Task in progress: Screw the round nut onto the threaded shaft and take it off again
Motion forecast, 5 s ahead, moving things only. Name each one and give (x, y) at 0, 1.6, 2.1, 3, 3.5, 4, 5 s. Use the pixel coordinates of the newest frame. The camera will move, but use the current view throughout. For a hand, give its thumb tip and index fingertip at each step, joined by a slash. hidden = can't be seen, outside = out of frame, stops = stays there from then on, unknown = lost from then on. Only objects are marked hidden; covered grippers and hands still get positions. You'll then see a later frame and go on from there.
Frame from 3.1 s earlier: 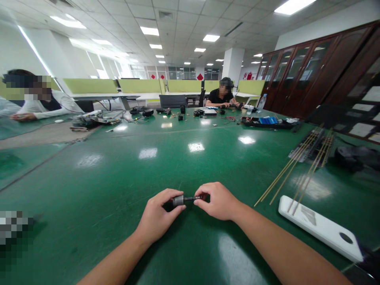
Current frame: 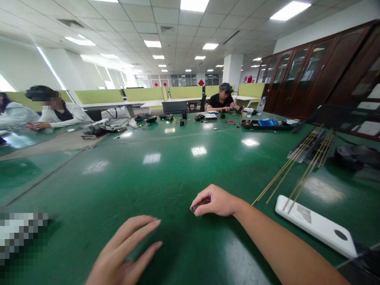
right hand: (196, 216)/(190, 209) (201, 215)/(191, 205) (202, 216)/(192, 205) (200, 202)/(190, 189) (191, 208)/(187, 198) (191, 210)/(186, 202) (189, 207)/(186, 203)

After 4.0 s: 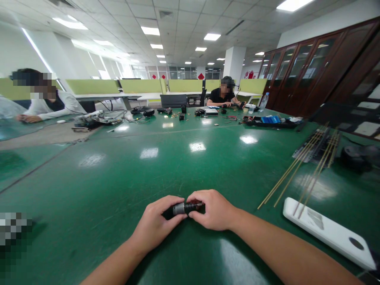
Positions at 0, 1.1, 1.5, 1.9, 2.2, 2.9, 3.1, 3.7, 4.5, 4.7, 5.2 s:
black shaft with silver collar: (180, 208) (180, 208) (180, 208) (180, 208) (180, 208) (179, 207) (179, 207) (178, 206) (177, 205) (176, 204) (175, 203)
left hand: (183, 214)/(184, 202) (183, 214)/(185, 202) (183, 213)/(184, 201) (183, 214)/(184, 201) (183, 213)/(184, 201) (182, 213)/(183, 200) (182, 213)/(183, 200) (181, 212)/(182, 199) (180, 210)/(181, 198) (180, 210)/(181, 197) (178, 207)/(179, 196)
right hand: (193, 215)/(188, 205) (191, 212)/(187, 207) (191, 211)/(188, 207) (191, 212)/(188, 208) (192, 211)/(190, 207) (192, 210)/(190, 208) (192, 210)/(191, 208) (192, 208)/(191, 207) (193, 205)/(192, 206) (193, 204)/(192, 205) (195, 201)/(194, 202)

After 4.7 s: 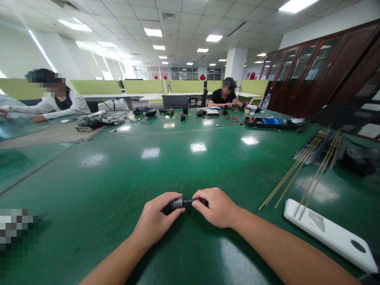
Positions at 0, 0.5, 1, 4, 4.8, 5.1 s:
right hand: (195, 204)/(194, 204) (196, 201)/(195, 202) (197, 200)/(195, 200) (200, 225)/(189, 218) (198, 233)/(188, 223) (198, 233)/(187, 222)

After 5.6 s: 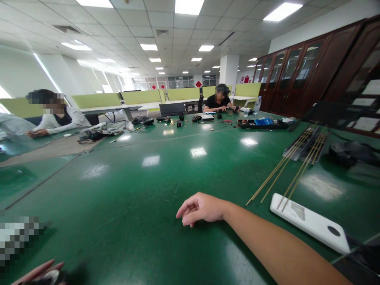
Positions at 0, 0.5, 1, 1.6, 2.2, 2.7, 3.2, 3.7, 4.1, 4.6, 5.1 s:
black shaft with silver collar: hidden (172, 199) (174, 205) (175, 206) (175, 205) (175, 205) (174, 204) (175, 204) (174, 203) stops
right hand: (184, 226)/(177, 218) (191, 203)/(186, 186) (186, 208)/(182, 198) (184, 209)/(182, 204) (184, 208)/(183, 205) (184, 208)/(183, 204) (184, 206)/(184, 204) (185, 206)/(184, 204) (185, 208)/(184, 204) (185, 206)/(185, 203) (186, 204)/(186, 202)

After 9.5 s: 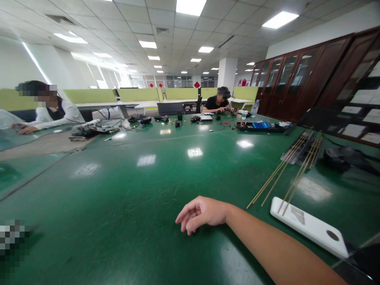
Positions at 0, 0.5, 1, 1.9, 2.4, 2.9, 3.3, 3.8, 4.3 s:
right hand: (189, 232)/(178, 223) (189, 234)/(177, 224) (192, 210)/(184, 202) (190, 211)/(185, 200) (187, 208)/(184, 202) (184, 203)/(183, 201) stops

